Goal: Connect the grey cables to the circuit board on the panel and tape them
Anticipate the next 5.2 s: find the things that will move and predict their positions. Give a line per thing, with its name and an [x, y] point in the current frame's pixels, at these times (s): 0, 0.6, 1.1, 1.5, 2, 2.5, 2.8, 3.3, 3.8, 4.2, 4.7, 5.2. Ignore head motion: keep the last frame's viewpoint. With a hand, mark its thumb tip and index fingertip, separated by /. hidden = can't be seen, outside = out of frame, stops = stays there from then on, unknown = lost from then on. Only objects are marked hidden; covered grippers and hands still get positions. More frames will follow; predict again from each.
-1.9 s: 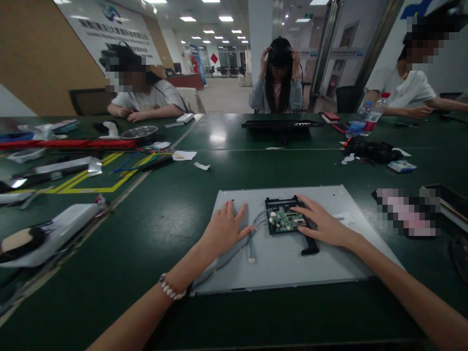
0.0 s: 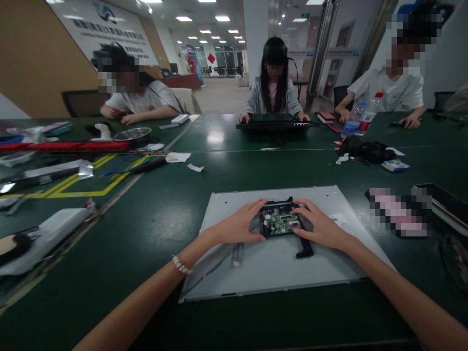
long white tape strip: [195, 168] [195, 168] [198, 168] [199, 168] [201, 168] hidden hidden hidden hidden hidden [236, 193] [252, 193]
left hand: [262, 238]/[267, 199] [262, 241]/[267, 201] [213, 175]/[210, 162] [204, 169]/[203, 164] [200, 169]/[200, 170] unknown
right hand: [296, 231]/[291, 216] [296, 232]/[293, 218] [297, 227]/[289, 209] [296, 226]/[288, 207] stops

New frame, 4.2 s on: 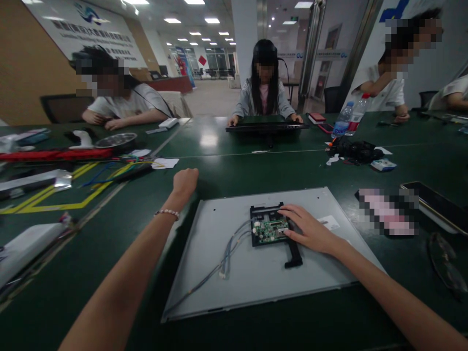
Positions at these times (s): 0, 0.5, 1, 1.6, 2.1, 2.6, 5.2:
long white tape strip: hidden [226, 201] [242, 201] [263, 200] [251, 206] [239, 210] [239, 210]
left hand: [192, 177]/[195, 178] [229, 210]/[234, 211] [244, 209]/[247, 211] [270, 200]/[272, 202] [273, 205]/[276, 206] [272, 208]/[277, 208] unknown
right hand: [286, 233]/[278, 213] [287, 233]/[278, 214] [287, 234]/[279, 213] [288, 233]/[279, 211] [287, 232]/[280, 210] [287, 233]/[279, 209] [308, 222]/[301, 228]

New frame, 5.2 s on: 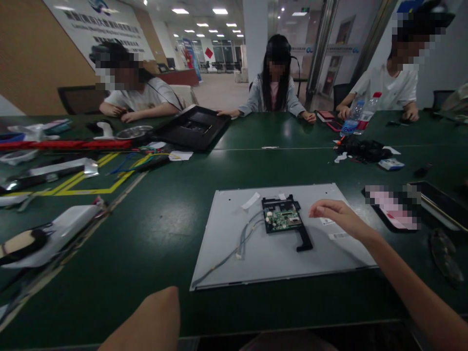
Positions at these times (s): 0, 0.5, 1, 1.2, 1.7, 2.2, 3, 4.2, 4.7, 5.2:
long white tape strip: [250, 202] [250, 202] [250, 202] [250, 202] [254, 203] [256, 216] [252, 229] stops
right hand: [318, 210]/[312, 215] [321, 207]/[314, 209] [319, 210]/[312, 212] [318, 213]/[312, 215] [311, 213]/[303, 209] [261, 225]/[251, 213] [263, 238]/[257, 240] [257, 256]/[259, 256] [256, 255]/[252, 251] [257, 255]/[257, 255]

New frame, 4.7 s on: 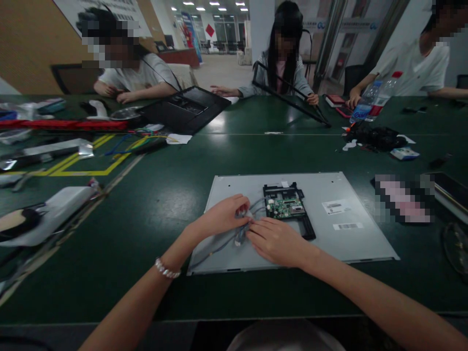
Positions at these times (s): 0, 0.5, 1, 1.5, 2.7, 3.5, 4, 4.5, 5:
left hand: [249, 218]/[247, 214] [248, 215]/[248, 213] [247, 213]/[244, 210] [251, 218]/[245, 212] [248, 203]/[247, 204] [259, 225]/[255, 212] [242, 196]/[239, 196] [242, 205]/[245, 207] [241, 201]/[244, 204]
right hand: [253, 243]/[249, 238] [254, 242]/[254, 243] [255, 242]/[256, 244] [257, 241]/[259, 242] [346, 190]/[339, 187] [349, 194]/[345, 190] [350, 193]/[347, 188] stops

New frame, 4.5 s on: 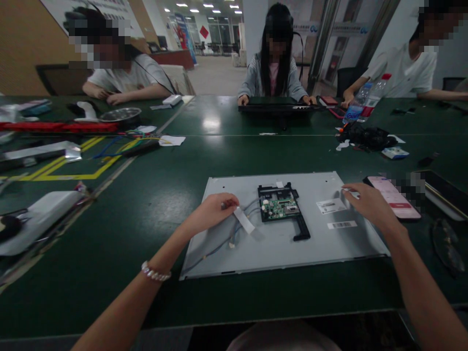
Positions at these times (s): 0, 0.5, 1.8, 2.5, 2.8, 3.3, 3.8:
grey metal display panel: [280, 223] [280, 223] [280, 223] [220, 211] [205, 208] [198, 207] [197, 206]
green circuit board in black bracket: [279, 205] [279, 205] [279, 205] [220, 188] [201, 192] [191, 192] [196, 184]
grey cables: [234, 231] [234, 231] [234, 231] [158, 217] [139, 213] [129, 212] [123, 204]
long white tape strip: [244, 219] [242, 217] [233, 220] [179, 204] [162, 200] [154, 200] [152, 198]
short white tape piece: [279, 184] [279, 184] [279, 184] [227, 177] [213, 176] [206, 175] [205, 172]
left hand: [237, 207]/[239, 209] [235, 203]/[238, 206] [232, 199]/[236, 195] [237, 205]/[242, 200] [238, 206]/[243, 200] [228, 201]/[230, 188] [209, 193]/[207, 183]
right hand: [346, 192]/[342, 188] [347, 193]/[344, 188] [323, 217]/[313, 198] [266, 213]/[263, 195] [248, 210]/[248, 193] [239, 208]/[239, 191] [234, 206]/[235, 190]

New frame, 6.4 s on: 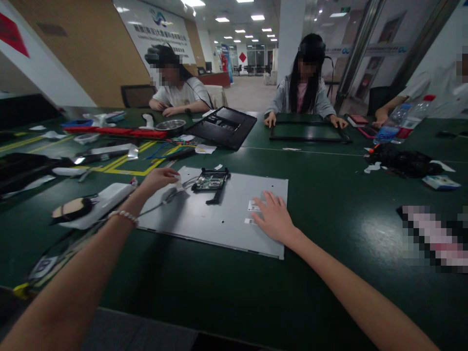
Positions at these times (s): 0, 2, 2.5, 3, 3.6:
grey metal display panel: [221, 210] [246, 222] [277, 231] [291, 233] [298, 234]
green circuit board in black bracket: [211, 181] [230, 191] [258, 198] [271, 200] [276, 201]
grey cables: [168, 194] [184, 208] [219, 215] [233, 219] [240, 220]
long white tape strip: [179, 185] [208, 162] stops
right hand: [253, 214]/[255, 199] [318, 204]/[315, 191] [341, 211]/[346, 192] [344, 220]/[344, 206] [347, 218]/[348, 204]

